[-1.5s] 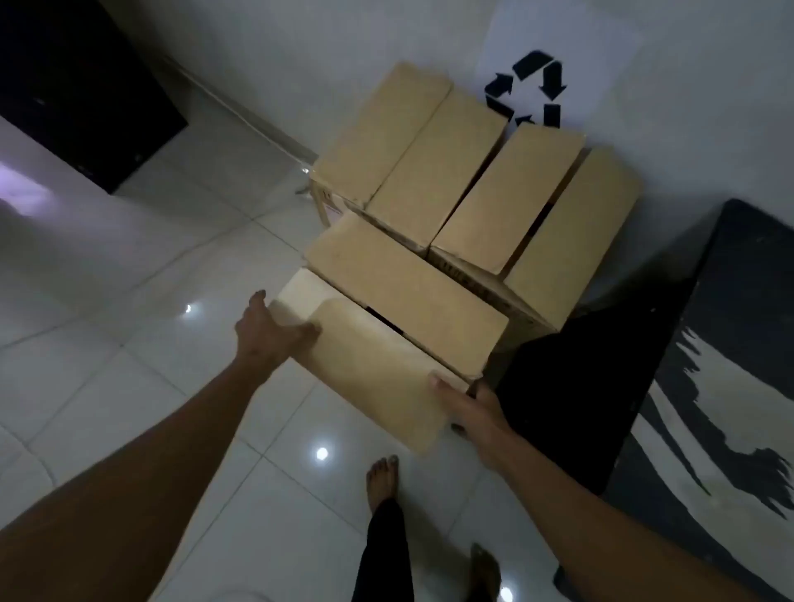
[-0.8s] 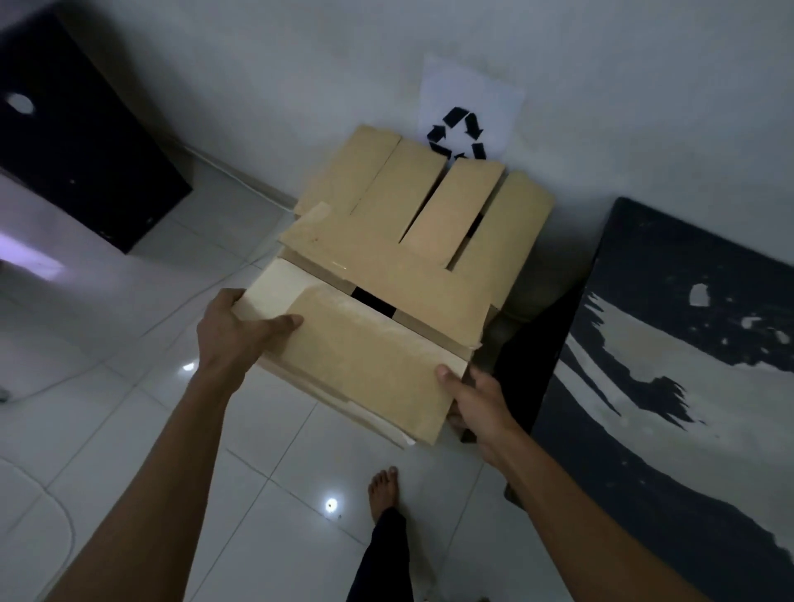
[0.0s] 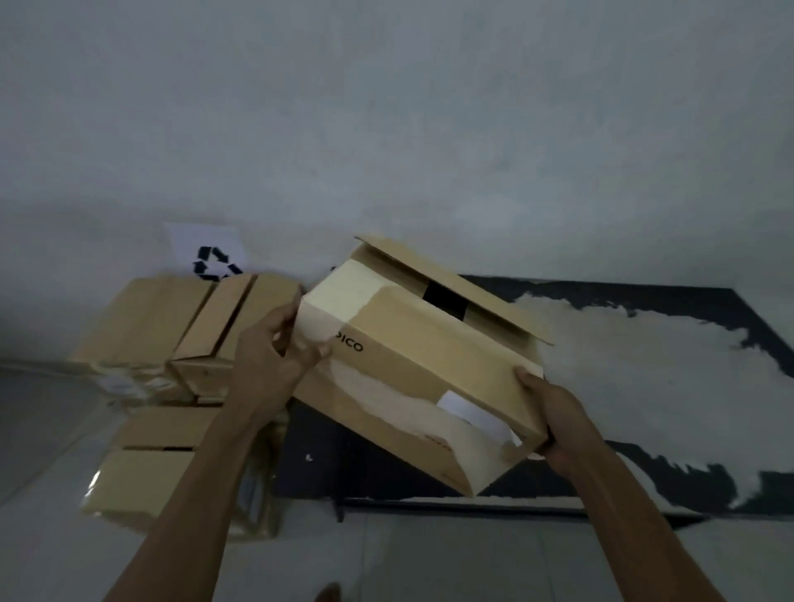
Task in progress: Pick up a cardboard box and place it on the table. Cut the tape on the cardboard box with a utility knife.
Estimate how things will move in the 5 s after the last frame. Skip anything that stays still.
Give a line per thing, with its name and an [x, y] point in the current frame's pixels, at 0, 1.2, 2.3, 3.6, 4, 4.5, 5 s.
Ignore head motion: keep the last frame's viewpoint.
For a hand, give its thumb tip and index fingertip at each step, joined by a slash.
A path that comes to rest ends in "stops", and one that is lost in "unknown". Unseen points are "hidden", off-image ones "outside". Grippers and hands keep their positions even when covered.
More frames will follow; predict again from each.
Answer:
brown PICO cardboard box: [419, 366] [471, 344] [474, 355] [498, 368] [496, 366] [493, 366] [486, 364]
red utility knife: hidden [548, 346] [570, 350] [454, 306] [451, 306] [446, 296] [493, 333]
left hand: [329, 349]/[316, 304] [477, 260]/[453, 228] [452, 299]/[415, 284] [424, 303]/[414, 295] stops
right hand: [512, 371]/[505, 376] [549, 346]/[529, 373] [565, 349]/[575, 352] [467, 314]/[453, 290] [465, 312]/[452, 291] [463, 303]/[454, 294] [501, 340]/[490, 316]

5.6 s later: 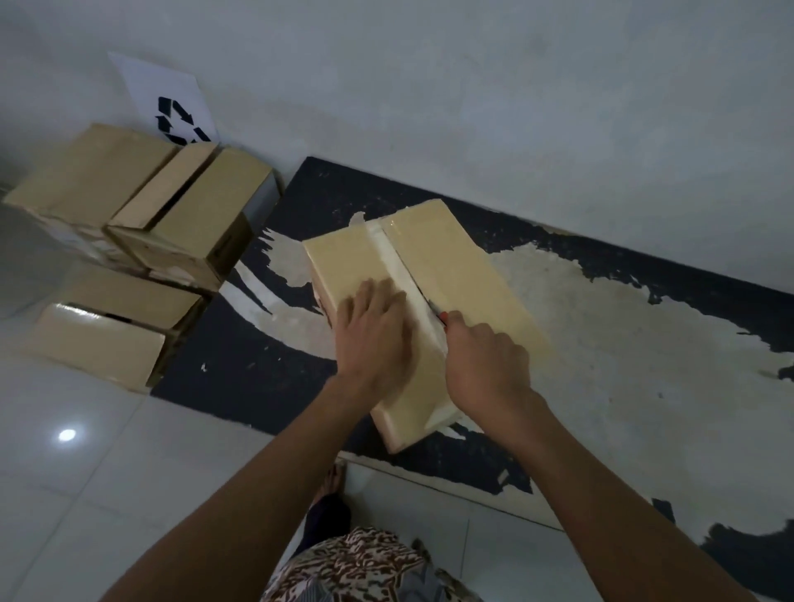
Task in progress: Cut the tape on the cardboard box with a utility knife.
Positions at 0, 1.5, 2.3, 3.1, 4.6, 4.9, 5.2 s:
brown PICO cardboard box: [419, 310] [432, 326] [436, 330] [435, 329] [440, 342] stops
red utility knife: [443, 318] [462, 352] [515, 416] [481, 380] [498, 469] [469, 456] [464, 449]
left hand: [408, 313]/[401, 284] [409, 323]/[403, 294] [408, 322]/[402, 292] [407, 323]/[401, 294] [409, 435]/[404, 341] [406, 431]/[399, 342] [400, 433]/[395, 342]
right hand: [457, 340]/[453, 311] [481, 378]/[472, 355] [527, 467]/[527, 389] [504, 412]/[491, 381] [486, 472]/[480, 454] [461, 461]/[459, 443] [456, 448]/[460, 442]

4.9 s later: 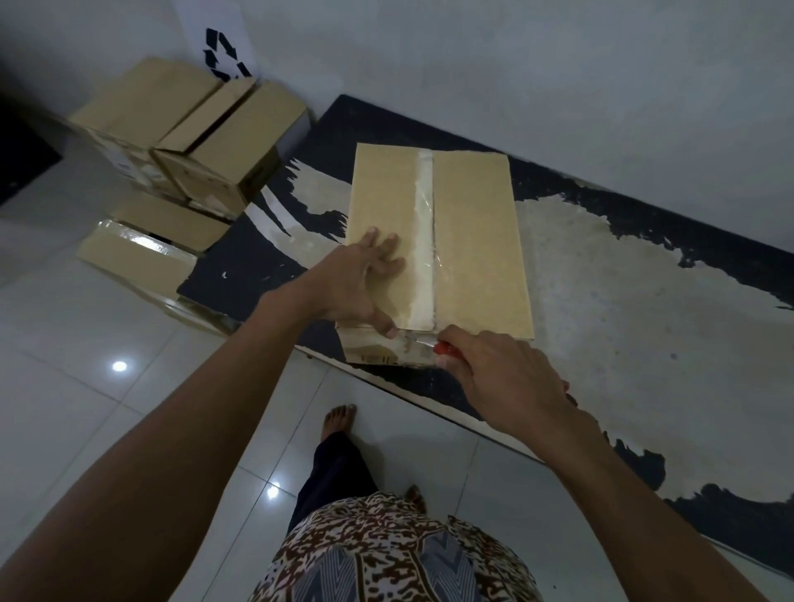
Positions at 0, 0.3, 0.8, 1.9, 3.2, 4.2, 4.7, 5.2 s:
red utility knife: [447, 350] [444, 344] [479, 345] [529, 298] [512, 303] [507, 307] [528, 286] [570, 272]
left hand: [394, 329]/[399, 253] [388, 331]/[396, 252] [387, 330]/[398, 254] [444, 292]/[436, 265] [451, 248]/[433, 235] [420, 311]/[424, 268] [412, 221]/[370, 214] [450, 216]/[489, 179]
right hand: [437, 349]/[440, 340] [435, 339]/[442, 340] [469, 339]/[467, 339] [476, 317]/[520, 294] [476, 317]/[510, 313] [467, 327]/[508, 309] [493, 283]/[523, 305] [533, 272]/[550, 273]

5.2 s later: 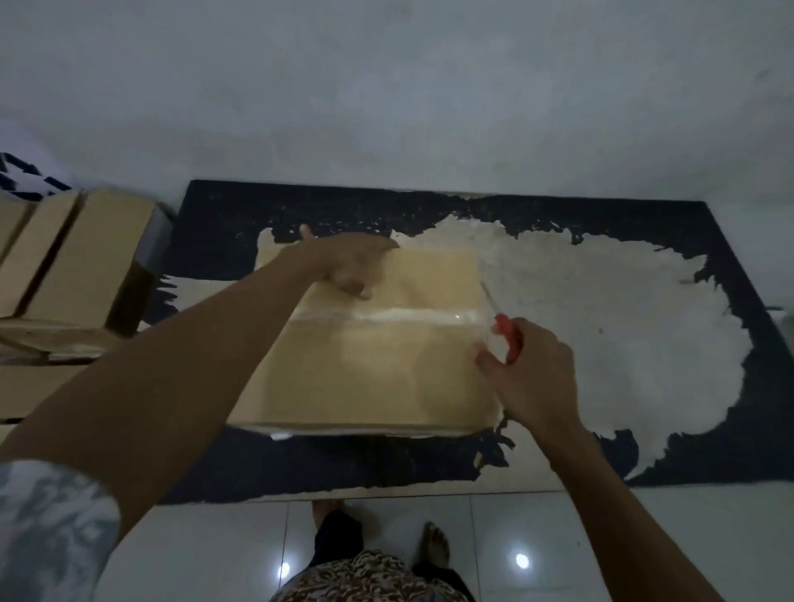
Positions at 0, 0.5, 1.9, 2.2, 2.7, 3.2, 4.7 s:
brown PICO cardboard box: [372, 335] [404, 325] [435, 329] [433, 328] [436, 337] [435, 329] [433, 331]
red utility knife: [507, 333] [545, 306] [462, 465] [476, 463] [501, 470] [499, 468] [468, 464]
left hand: [367, 296]/[390, 242] [405, 312]/[368, 259] [382, 425]/[369, 392] [381, 427]/[365, 375] [422, 403]/[411, 367] [458, 357]/[442, 365] [400, 424]/[415, 365]
right hand: [474, 344]/[489, 338] [484, 337]/[533, 285] [433, 448]/[448, 436] [456, 445]/[474, 443] [470, 454]/[490, 441] [468, 457]/[485, 445] [443, 446]/[461, 440]

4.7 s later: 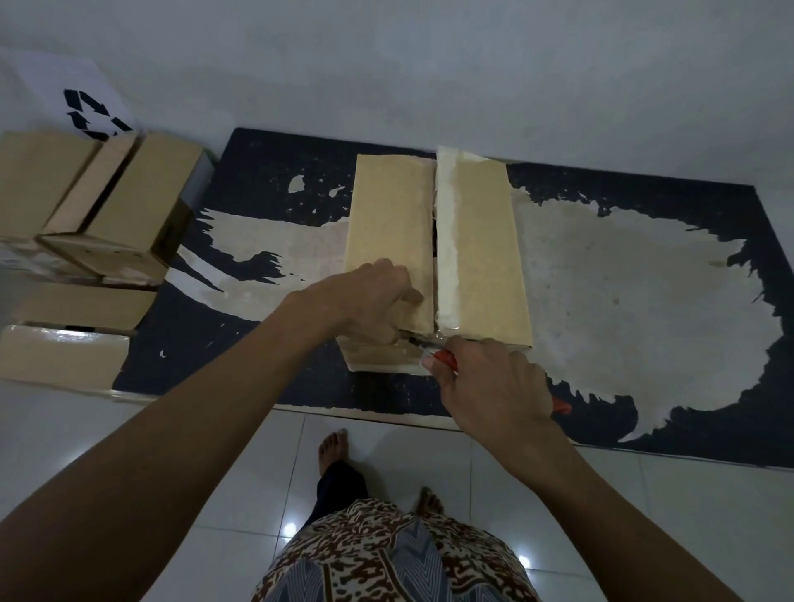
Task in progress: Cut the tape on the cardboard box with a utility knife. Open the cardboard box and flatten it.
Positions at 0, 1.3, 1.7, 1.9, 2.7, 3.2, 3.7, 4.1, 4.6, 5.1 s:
brown PICO cardboard box: [434, 258] [447, 257] [400, 258] [395, 256] [421, 286] [412, 291] [408, 294] [413, 292] [420, 291] [398, 259]
red utility knife: [447, 360] [538, 407] [534, 398] stops
left hand: [393, 338]/[415, 293] [362, 290]/[344, 231] [286, 315]/[260, 294] [293, 302]/[248, 299] [419, 410]/[422, 338] [457, 340]/[430, 336] [451, 155]/[448, 112] [462, 162]/[442, 168] [472, 168]/[452, 139] [515, 233]/[512, 232]
right hand: [428, 353]/[448, 358] [535, 325]/[537, 322] [403, 302]/[400, 297] [432, 284]/[451, 273] [495, 294]/[529, 296] [490, 327]/[512, 297] [493, 331]/[532, 267] [497, 326]/[530, 266] [534, 284]/[545, 274] [570, 307]/[550, 312]

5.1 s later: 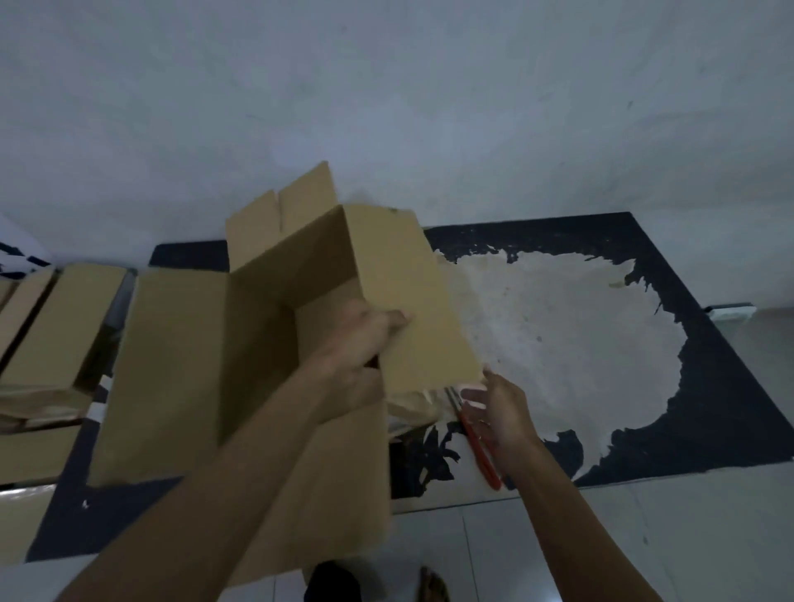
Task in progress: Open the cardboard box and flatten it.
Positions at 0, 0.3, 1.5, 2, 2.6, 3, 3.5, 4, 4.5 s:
brown PICO cardboard box: [304, 360] [298, 373] [242, 384] [260, 366] [275, 327] [288, 350] stops
left hand: [409, 314]/[408, 311] [250, 314]/[277, 294] [178, 332]/[205, 341] [185, 304]/[188, 304] [182, 309]/[176, 301] [207, 339]/[169, 319] [274, 383]/[263, 359] [277, 401]/[269, 376] [284, 422]/[278, 403]
right hand: [480, 366]/[466, 373] [417, 360]/[403, 380] [269, 344]/[355, 358] [272, 398]/[300, 291] [353, 262]/[361, 254] [360, 303]/[377, 283] [332, 361]/[342, 328] [310, 408]/[325, 371] [305, 400]/[328, 380]

